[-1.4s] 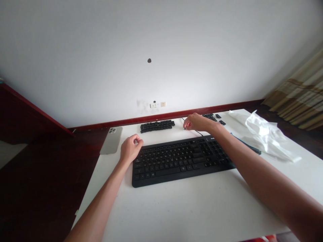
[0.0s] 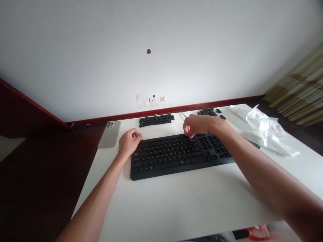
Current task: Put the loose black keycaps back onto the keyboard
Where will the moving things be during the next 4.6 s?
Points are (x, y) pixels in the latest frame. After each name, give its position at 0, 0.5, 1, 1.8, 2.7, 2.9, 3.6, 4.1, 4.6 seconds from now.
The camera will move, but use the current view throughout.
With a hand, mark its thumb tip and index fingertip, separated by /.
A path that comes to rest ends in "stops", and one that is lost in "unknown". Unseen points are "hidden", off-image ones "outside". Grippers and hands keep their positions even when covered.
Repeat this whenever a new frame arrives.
left hand: (139, 135)/(137, 139) (140, 135)/(137, 138) (140, 135)/(137, 138) (140, 135)/(137, 139) (140, 135)/(137, 139) (140, 135)/(137, 138) (139, 135)/(137, 138) (139, 135)/(136, 138) (138, 131)/(136, 129)
right hand: (190, 138)/(188, 137) (190, 138)/(187, 135) (189, 138)/(186, 135) (191, 138)/(188, 135) (192, 138)/(188, 135) (191, 138)/(188, 135) (193, 138)/(188, 135) (191, 137)/(187, 136) (178, 153)/(171, 151)

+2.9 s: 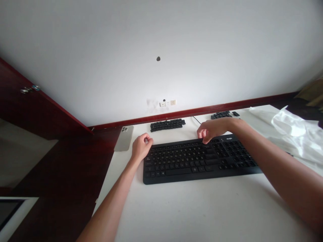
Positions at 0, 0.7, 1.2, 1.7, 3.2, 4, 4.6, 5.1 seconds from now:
black keycap: hidden hidden hidden hidden (147, 133) (153, 163) (156, 165) (157, 166)
left hand: (151, 140)/(149, 143) (151, 140)/(148, 143) (150, 139)/(148, 143) (150, 136)/(148, 134) (147, 134)/(148, 131) (151, 164)/(153, 161) (156, 164)/(157, 164) (155, 170)/(160, 163)
right hand: (204, 144)/(201, 141) (206, 144)/(200, 141) (204, 143)/(200, 141) (190, 160)/(183, 158) outside outside stops

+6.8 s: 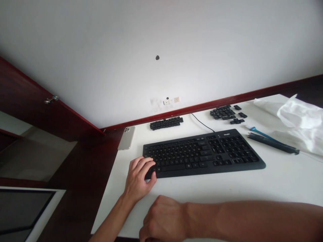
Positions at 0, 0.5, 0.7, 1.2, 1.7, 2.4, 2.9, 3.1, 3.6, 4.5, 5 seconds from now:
black keycap: hidden hidden hidden hidden hidden hidden (153, 128) (153, 129) (151, 131) (152, 134) (149, 135)
left hand: (152, 171)/(156, 164) (152, 171)/(154, 164) (152, 171)/(155, 164) (152, 171)/(155, 166) (153, 170)/(156, 161) (146, 145)/(145, 146) (148, 134)/(152, 128) (149, 134)/(154, 129) (148, 134)/(152, 129) (151, 135)/(152, 135) (149, 137)/(152, 134)
right hand: outside outside outside outside outside outside (147, 239)/outside (146, 241)/outside outside/(149, 239) outside outside

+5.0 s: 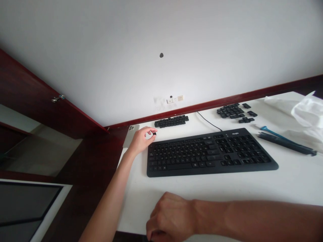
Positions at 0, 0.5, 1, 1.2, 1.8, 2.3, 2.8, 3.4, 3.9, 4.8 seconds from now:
black keycap: (154, 134) (161, 158) (163, 158) (163, 158) (163, 159) (162, 159) hidden hidden hidden hidden
left hand: (155, 136)/(157, 133) (159, 159)/(162, 154) (161, 159)/(163, 158) (162, 158)/(164, 158) (162, 158)/(164, 159) (161, 158)/(163, 159) (164, 170)/(165, 160) (163, 167)/(164, 162) (162, 167)/(164, 159) (151, 127)/(152, 130)
right hand: outside/(150, 241) (153, 241)/(149, 240) (153, 241)/(149, 239) outside/(148, 241) (158, 240)/outside (157, 237)/(150, 241) outside/(148, 240) (152, 241)/(147, 237) (152, 240)/(147, 236) (155, 190)/(157, 191)

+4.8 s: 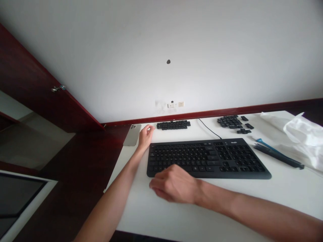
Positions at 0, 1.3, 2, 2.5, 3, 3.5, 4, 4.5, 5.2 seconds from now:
black keycap: hidden hidden (163, 130) (161, 134) (164, 141) (165, 157) (165, 159) stops
right hand: (155, 189)/(157, 191) (165, 153)/(160, 154) (165, 131)/(164, 129) (165, 133)/(161, 131) (167, 141)/(163, 140) (169, 158)/(164, 156) (169, 159)/(164, 159) (169, 159)/(166, 162) (167, 160)/(166, 163)

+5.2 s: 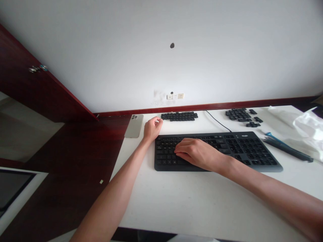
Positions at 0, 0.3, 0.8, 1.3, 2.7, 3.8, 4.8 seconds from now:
right hand: (178, 153)/(176, 156) (178, 154)/(174, 155) (179, 168)/(174, 154) (182, 171)/(173, 151) (186, 170)/(173, 151) (186, 170)/(176, 147) (185, 171)/(176, 151)

